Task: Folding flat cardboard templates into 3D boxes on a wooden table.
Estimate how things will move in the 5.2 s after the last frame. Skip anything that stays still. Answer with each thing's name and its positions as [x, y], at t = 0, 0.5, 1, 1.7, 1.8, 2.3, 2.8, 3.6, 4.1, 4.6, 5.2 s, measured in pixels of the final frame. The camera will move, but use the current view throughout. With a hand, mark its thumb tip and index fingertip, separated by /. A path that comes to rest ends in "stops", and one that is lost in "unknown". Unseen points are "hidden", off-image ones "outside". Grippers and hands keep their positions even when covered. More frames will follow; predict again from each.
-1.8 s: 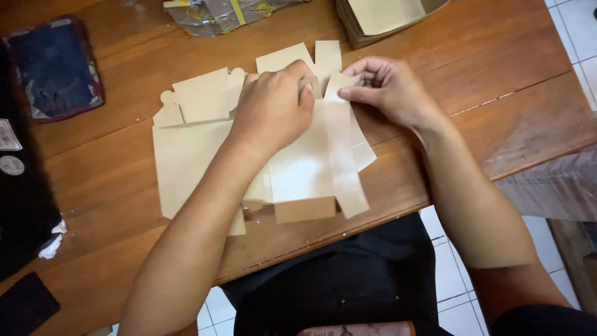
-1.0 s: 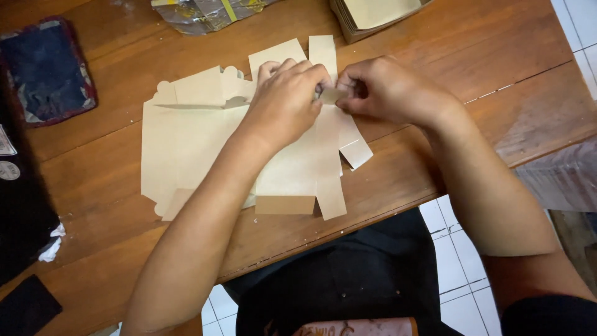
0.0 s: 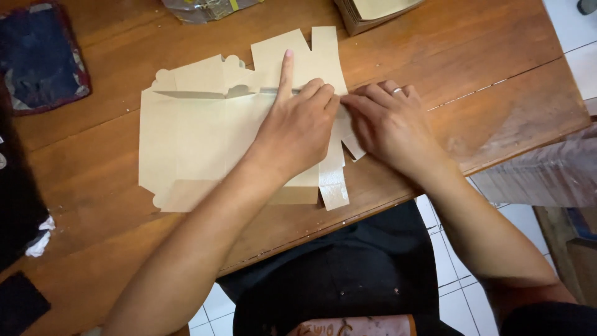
tan cardboard box template: [243, 138] [239, 140] [237, 133] [235, 129] [233, 129] [232, 127] [232, 130] [232, 130] [250, 122] [244, 127] [230, 123]
left hand: [317, 110]/[326, 113] [316, 122]/[324, 88] [323, 178]/[303, 177] [319, 166]/[312, 163] [320, 163]/[308, 161] [317, 158]/[303, 147] [339, 178]/[323, 159] [286, 181]/[283, 165] [278, 189]/[266, 160] [211, 193]/[219, 185] [205, 217]/[173, 191]
right hand: [356, 106]/[341, 98] [368, 156]/[350, 135] [339, 172]/[327, 155] [332, 160]/[336, 153] [330, 156]/[334, 147] [332, 156]/[342, 144] [334, 157]/[348, 120] [324, 158]/[320, 134] [372, 126]/[373, 116] [249, 202]/[236, 173] [219, 166]/[192, 141]

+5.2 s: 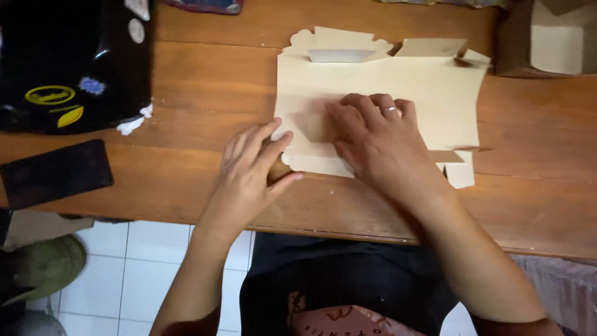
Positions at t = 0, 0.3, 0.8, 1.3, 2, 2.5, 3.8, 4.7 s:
tan cardboard box template: [378, 105] [367, 99] [349, 128] [387, 129] [390, 129] [389, 128] [400, 129] [396, 91]
left hand: [302, 176]/[290, 139] [300, 174]/[289, 147] [257, 161]/[260, 137] [294, 144]/[305, 142] [300, 145]/[292, 140] [296, 137]/[295, 126] [325, 126]/[308, 79] [314, 116]/[315, 85]
right hand: [340, 137]/[332, 104] [319, 138]/[324, 137] [300, 144]/[291, 147] [338, 152]/[335, 143] [317, 150]/[324, 144] [320, 136]/[331, 138] [335, 140]/[346, 130] [337, 83]/[322, 67]

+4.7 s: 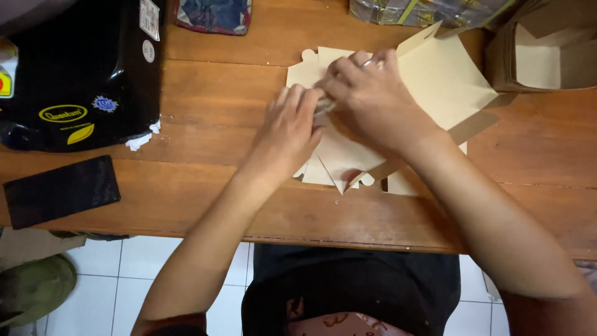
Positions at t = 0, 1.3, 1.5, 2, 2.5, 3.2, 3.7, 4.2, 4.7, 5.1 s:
tan cardboard box template: [396, 107] [395, 110] [395, 112] [413, 112] [374, 112] [385, 111] [381, 106] [382, 106] [387, 126] [388, 141]
left hand: [319, 131]/[321, 102] [285, 128]/[302, 120] [285, 135]/[302, 120] [330, 124]/[327, 124] [338, 197]/[335, 176] [339, 193]/[352, 173] [352, 155]/[342, 133] [354, 157]/[328, 130] [324, 186]/[330, 190] [313, 192]/[358, 166]
right hand: [341, 101]/[327, 85] [328, 132]/[324, 126] [335, 142]/[327, 131] [366, 199]/[365, 186] [422, 186]/[410, 180] [398, 203]/[400, 177] [400, 163]/[411, 139] [398, 165]/[442, 131] [422, 206]/[431, 198] [431, 237]/[417, 169]

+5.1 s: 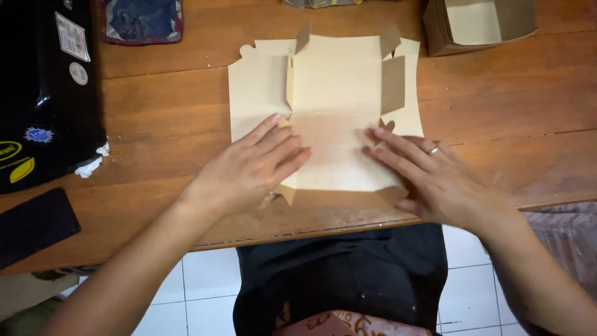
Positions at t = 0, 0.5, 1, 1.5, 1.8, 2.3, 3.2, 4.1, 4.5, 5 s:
tan cardboard box template: [334, 121] [335, 118] [343, 97] [337, 92] [339, 90] [341, 90] [338, 130] [347, 113] [347, 84] [341, 83]
left hand: [271, 185]/[307, 151] [263, 158]/[298, 146] [317, 124]/[284, 119] [339, 124]/[289, 82] [327, 126]/[277, 89] [290, 137]/[265, 99] [288, 162]/[298, 132] [301, 147]/[296, 122] [316, 117]/[291, 120] [323, 116]/[324, 106]
right hand: [396, 209]/[365, 144] [414, 174]/[373, 143] [373, 125]/[390, 126] [334, 125]/[400, 76] [357, 128]/[422, 71] [382, 134]/[421, 79] [390, 160]/[383, 130] [392, 150]/[393, 143] [377, 119]/[399, 117] [352, 115]/[411, 63]

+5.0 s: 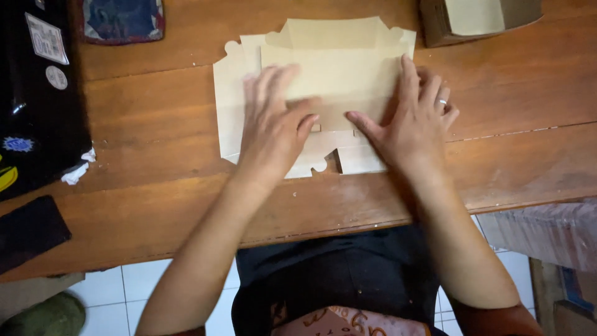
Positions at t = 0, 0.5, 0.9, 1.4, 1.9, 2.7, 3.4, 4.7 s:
tan cardboard box template: [334, 82] [335, 77] [336, 77] [341, 76] [340, 122] [340, 151] [336, 150] [349, 161]
left hand: [316, 117]/[316, 107] [343, 147]/[339, 118] [316, 146]/[319, 124] [295, 125]/[263, 76] [261, 149]/[275, 159] [296, 89]/[287, 52] [266, 77]/[303, 57] [341, 134]/[337, 95]
right hand: [347, 115]/[408, 58] [353, 117]/[408, 61] [376, 118]/[424, 67] [394, 111]/[428, 85] [404, 146]/[409, 140] [376, 77]/[385, 64] [371, 75]/[378, 54] [369, 122]/[367, 83]

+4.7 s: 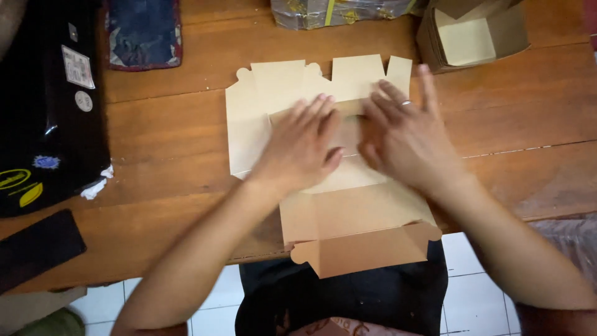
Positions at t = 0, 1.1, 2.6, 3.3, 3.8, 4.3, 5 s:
tan cardboard box template: [350, 177] [348, 176] [328, 173] [324, 145] [336, 150] [330, 124] [325, 102]
left hand: [342, 152]/[337, 116] [311, 134]/[304, 117] [280, 118]/[257, 98] [254, 92]/[255, 69] [265, 72]/[285, 82] [248, 63]/[256, 60] [402, 148]/[347, 120]
right hand: [368, 141]/[365, 105] [375, 128]/[376, 101] [356, 116]/[367, 98] [380, 84]/[387, 46] [384, 86]/[399, 53] [380, 84]/[401, 45] [376, 96]/[382, 89]

